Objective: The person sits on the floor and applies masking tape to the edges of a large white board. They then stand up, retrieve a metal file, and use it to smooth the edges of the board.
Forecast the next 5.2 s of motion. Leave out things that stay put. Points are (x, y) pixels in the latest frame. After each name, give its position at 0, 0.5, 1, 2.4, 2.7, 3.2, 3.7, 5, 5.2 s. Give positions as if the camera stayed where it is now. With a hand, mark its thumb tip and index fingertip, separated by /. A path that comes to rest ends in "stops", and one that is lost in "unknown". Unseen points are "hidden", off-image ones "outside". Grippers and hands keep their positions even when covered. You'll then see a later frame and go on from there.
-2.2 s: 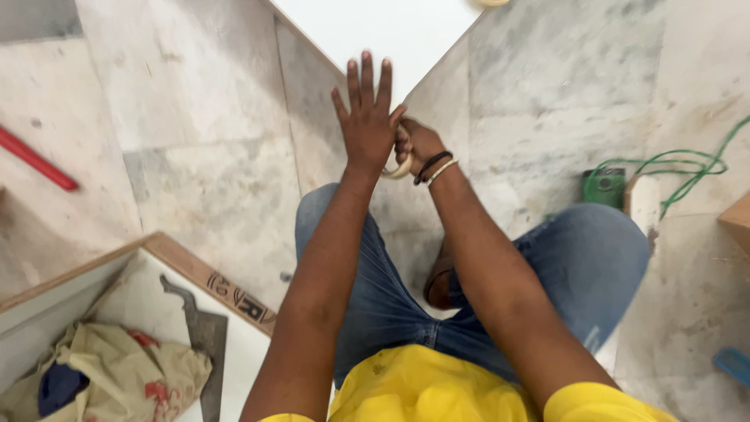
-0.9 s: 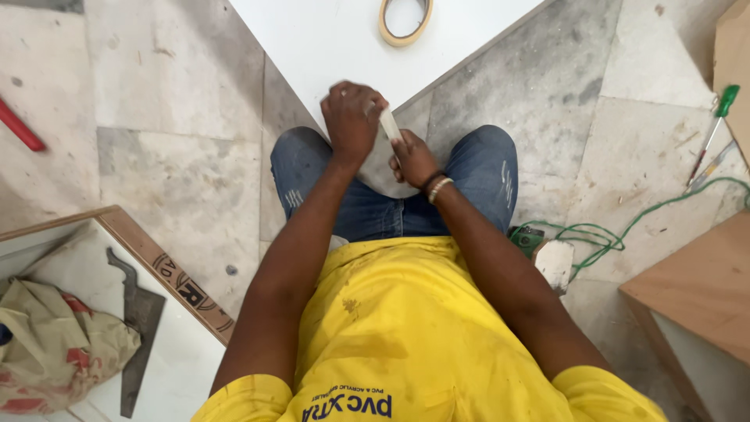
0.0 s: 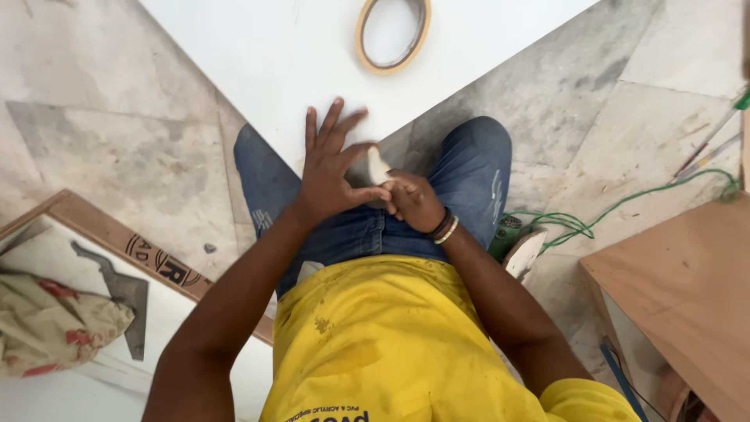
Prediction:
thin masking tape roll: (382, 182) (372, 173) (372, 174) (504, 87) (514, 83) (523, 79) (510, 88) (400, 275) (382, 258)
left hand: (390, 189)/(371, 141) (368, 138)/(342, 119) (379, 150)/(349, 95) (363, 182)/(367, 152) (359, 183)/(368, 178) (357, 172)/(371, 176) (381, 174)/(399, 163) (318, 221)/(318, 167) (330, 213)/(332, 153)
right hand: (390, 183)/(376, 183) (367, 151)/(355, 162) (371, 150)/(358, 157) (504, 28)/(502, 60) (510, 37)/(496, 57) (523, 39)/(507, 49) (513, 41)/(497, 54) (404, 267)/(412, 249) (372, 253)/(381, 234)

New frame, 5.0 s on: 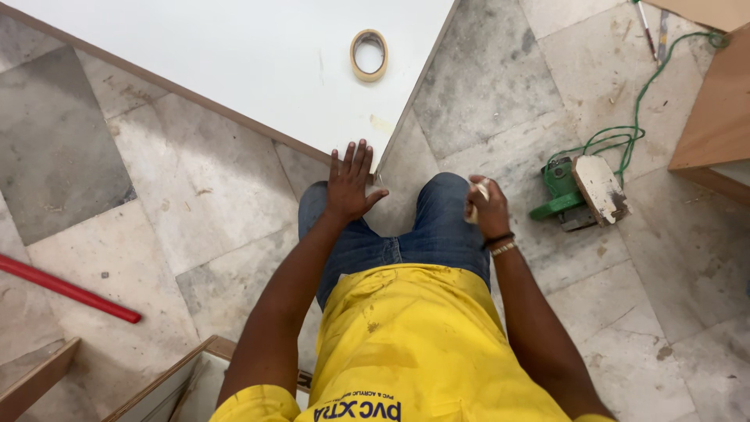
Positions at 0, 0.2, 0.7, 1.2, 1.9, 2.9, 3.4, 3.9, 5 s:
thin masking tape roll: (476, 203) (447, 181) (444, 197) (417, 133) (409, 129) (462, 135) (406, 66) outside (398, 9)
left hand: (388, 191)/(368, 148) (393, 178)/(371, 132) (439, 185)/(423, 164) (404, 112)/(393, 117) (403, 111)/(391, 110) (415, 134)/(391, 93) (370, 113)/(348, 85) (367, 112)/(345, 83) (319, 145)/(311, 150)
right hand: (471, 186)/(470, 179) (435, 175)/(435, 167) (436, 205)/(450, 161) (416, 131)/(412, 139) (402, 117)/(403, 136) (436, 139)/(461, 105) (389, 105)/(386, 95) outside (379, 38)/(369, 23)

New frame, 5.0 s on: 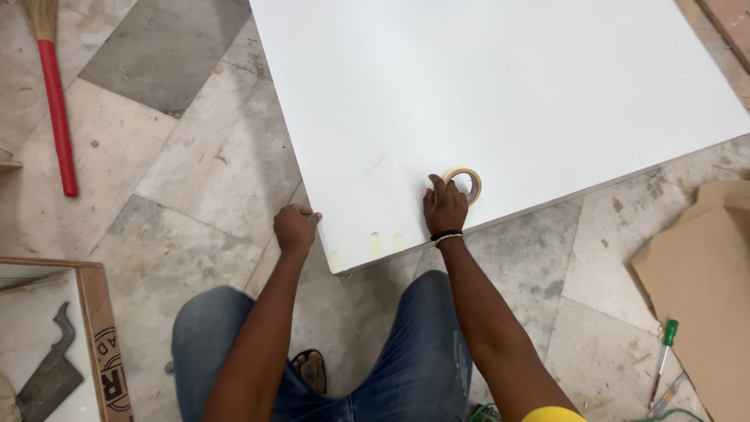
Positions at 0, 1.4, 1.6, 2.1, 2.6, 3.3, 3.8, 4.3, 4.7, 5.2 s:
thin masking tape roll: (461, 186) (425, 271) (421, 266) (424, 268) (432, 270) (426, 268) (415, 278) (440, 273) (447, 262) (446, 269)
left hand: (319, 216)/(310, 214) (416, 260)/(409, 219) (421, 267)/(413, 225) (432, 269)/(423, 255) (435, 226)/(425, 222) (435, 230)/(421, 200) (433, 247)/(433, 212) (421, 258)/(429, 225) (441, 250)/(430, 214) (450, 227)/(442, 226)
right hand: (431, 191)/(432, 175) (411, 280)/(424, 250) (412, 280)/(421, 248) (419, 281)/(424, 247) (436, 247)/(422, 255) (426, 246)/(418, 256) (428, 252)/(422, 254) (445, 256)/(439, 253) (437, 267)/(450, 241) (448, 250)/(438, 256)

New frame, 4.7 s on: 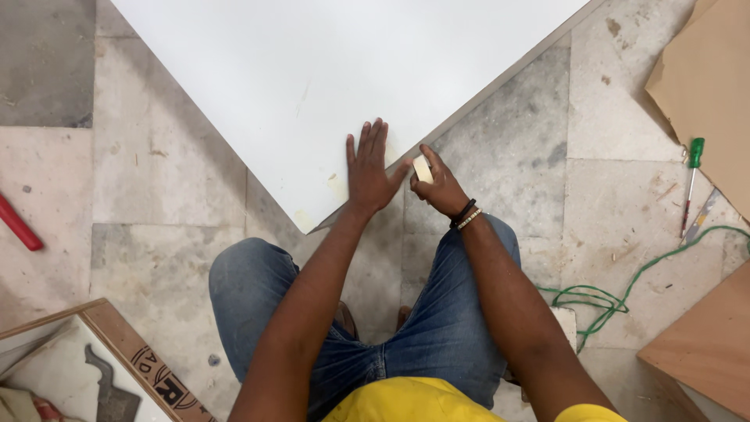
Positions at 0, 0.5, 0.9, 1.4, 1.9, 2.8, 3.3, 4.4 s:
thin masking tape roll: (423, 171) (425, 180) (423, 170) (413, 182) (430, 177) (439, 150) (451, 155) (540, 102)
left hand: (409, 163)/(384, 127) (412, 132)/(403, 134) (415, 118)/(381, 95) (421, 144)/(411, 103) (423, 151)/(411, 99) (441, 128)/(431, 125) (434, 102)/(412, 81) (442, 123)/(434, 79)
right hand: (413, 181)/(421, 147) (420, 158)/(412, 169) (419, 148)/(410, 160) (420, 150)/(416, 156) (428, 159)/(423, 151) (443, 150)/(445, 126) (446, 127)/(437, 143) (520, 96)/(526, 89)

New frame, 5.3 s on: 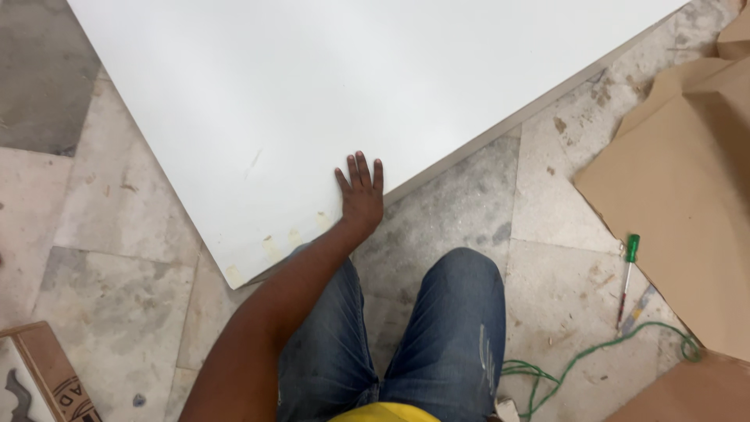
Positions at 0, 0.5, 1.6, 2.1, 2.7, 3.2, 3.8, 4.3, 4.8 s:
thin masking tape roll: (526, 249) (555, 287) (468, 202) (433, 205) (419, 203) (419, 206) (424, 214) (417, 204) (417, 204)
left hand: (371, 196)/(375, 161) (378, 208)/(370, 139) (391, 156)/(363, 123) (395, 163)/(365, 121) (416, 204)/(385, 184) (428, 197)/(409, 186) (409, 162)/(399, 165) (410, 163)/(392, 152) (421, 179)/(390, 149)
right hand: (505, 319)/(506, 309) (561, 285)/(567, 272) (457, 202)/(459, 181) (430, 200)/(431, 177) (419, 210)/(403, 185) (423, 208)/(402, 182) (412, 188)/(407, 193) stops

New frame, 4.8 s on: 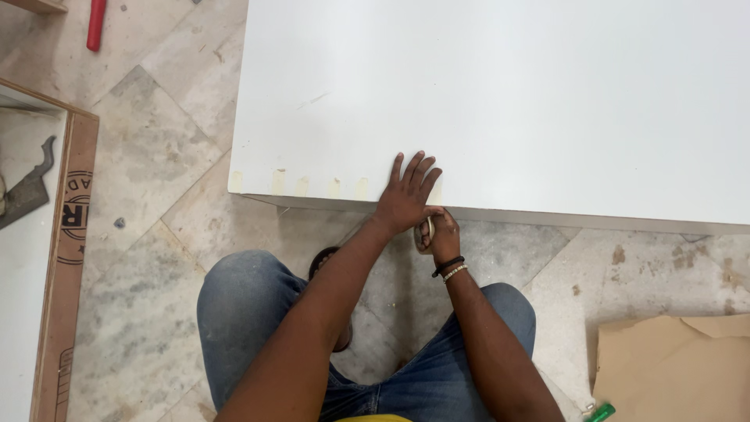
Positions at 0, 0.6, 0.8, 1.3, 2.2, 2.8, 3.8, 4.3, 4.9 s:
thin masking tape roll: (427, 232) (429, 240) (438, 243) (459, 239) (466, 238) (462, 231) (456, 238) (486, 233) (498, 248)
left hand: (444, 214)/(435, 168) (440, 214)/(445, 178) (440, 211)/(437, 189) (442, 208)/(444, 165) (478, 219)/(470, 215) (485, 184)/(462, 159) (478, 213)/(483, 166) (514, 221)/(491, 184) (524, 190)/(515, 189)
right hand: (435, 210)/(426, 215) (446, 219)/(436, 217) (454, 223)/(442, 220) (452, 228)/(455, 212) (465, 235)/(468, 205) (473, 210)/(456, 217) (467, 214)/(460, 218) (473, 228)/(488, 210) (510, 221)/(493, 225)

